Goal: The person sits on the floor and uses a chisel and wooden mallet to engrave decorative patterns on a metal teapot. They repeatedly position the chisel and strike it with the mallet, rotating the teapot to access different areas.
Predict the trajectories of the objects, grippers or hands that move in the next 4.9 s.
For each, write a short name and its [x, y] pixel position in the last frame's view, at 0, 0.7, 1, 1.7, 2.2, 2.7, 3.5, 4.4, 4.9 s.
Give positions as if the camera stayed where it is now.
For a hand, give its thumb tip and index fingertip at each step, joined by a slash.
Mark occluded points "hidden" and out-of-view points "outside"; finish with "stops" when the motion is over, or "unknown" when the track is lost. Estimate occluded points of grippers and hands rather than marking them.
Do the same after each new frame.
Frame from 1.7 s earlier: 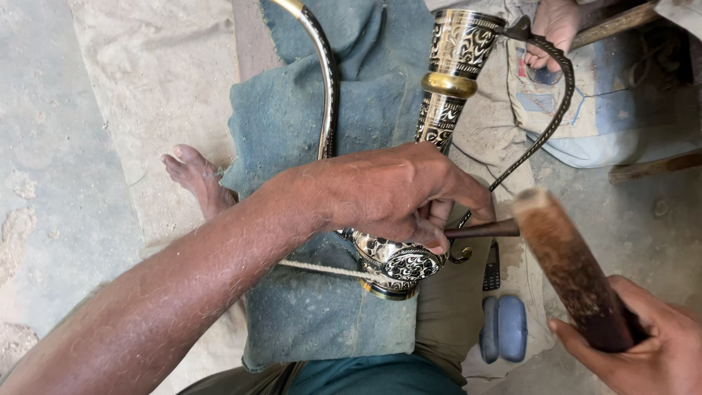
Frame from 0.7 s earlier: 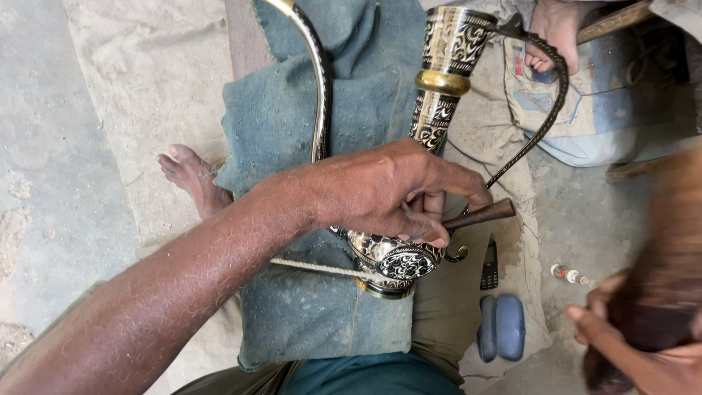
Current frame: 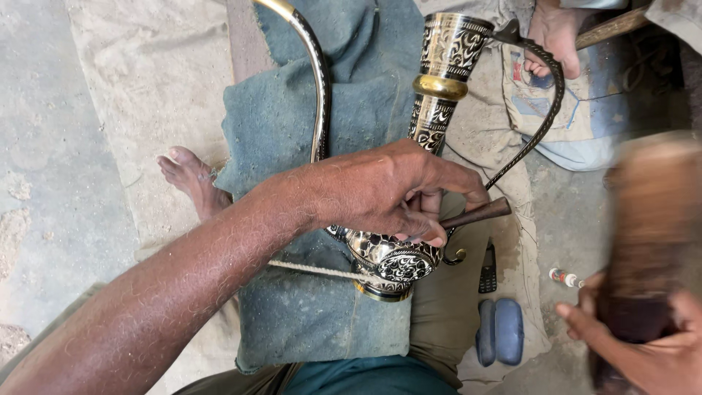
dark metal chisel: [474, 215] [475, 213] [464, 191] [453, 186] [452, 188] [449, 185] [452, 183] [444, 183] [462, 173]
wooden mallet stick: [645, 258] [649, 284] [642, 277] [637, 188] [643, 181] [584, 184] [638, 182] [573, 196] [619, 192]
engraved metal teapot: [421, 157] [421, 157] [421, 157] [421, 157] [421, 157] [421, 157] [421, 157] [421, 157] [439, 144]
left hand: [444, 242]/[485, 191] [442, 243]/[484, 195] [440, 228]/[469, 178] [430, 225]/[449, 173] [430, 226]/[459, 170] [435, 224]/[463, 164] [430, 221]/[458, 162] [426, 219]/[456, 174] [442, 213]/[464, 165]
right hand: [565, 311]/[585, 290] [567, 318]/[587, 299] [578, 303]/[598, 275] [585, 259]/[592, 222] [586, 254]/[602, 222] [578, 256]/[588, 228] [580, 256]/[597, 224] [578, 245]/[586, 228] [550, 241]/[571, 216]

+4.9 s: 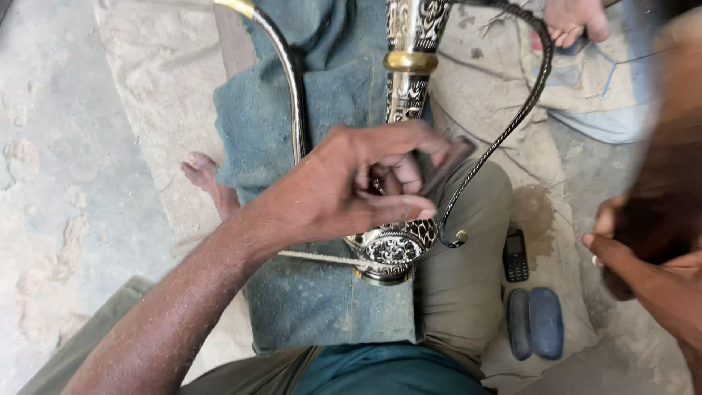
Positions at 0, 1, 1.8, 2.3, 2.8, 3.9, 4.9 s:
dark metal chisel: [444, 169] [454, 179] [385, 168] [384, 168] [384, 166] [376, 169] [298, 124]
wooden mallet stick: [664, 176] [548, 195] [516, 57] [562, 36] [485, 32] [489, 21] [529, 195]
left hand: [427, 211]/[445, 161] [441, 218]/[459, 171] [402, 196]/[377, 179] [404, 194]/[382, 165] [403, 193]/[383, 149] [397, 194]/[376, 181] [322, 135]/[301, 116]
right hand: [584, 236]/[605, 207] [557, 231]/[564, 201] [562, 118]/[569, 69] [578, 90]/[544, 39] [569, 123]/[534, 82] [558, 94]/[573, 94] [478, 241]/[490, 215]

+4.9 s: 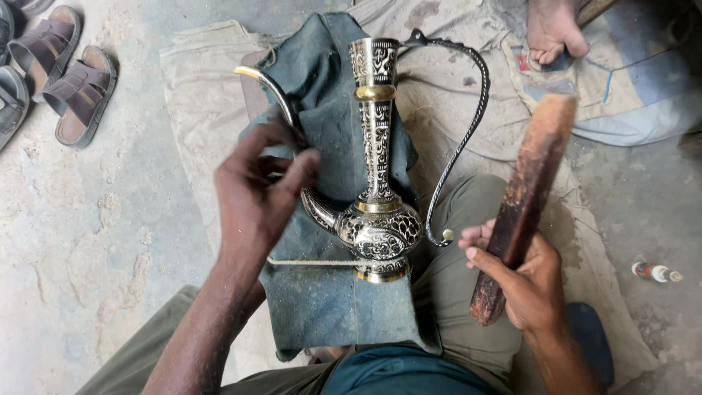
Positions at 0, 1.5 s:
dark metal chisel: [298, 154] [378, 170]
wooden mallet stick: [523, 208] [556, 204]
left hand: [315, 160]/[301, 149] [393, 195]/[401, 147]
right hand: [480, 255]/[490, 230] [532, 261]/[535, 221]

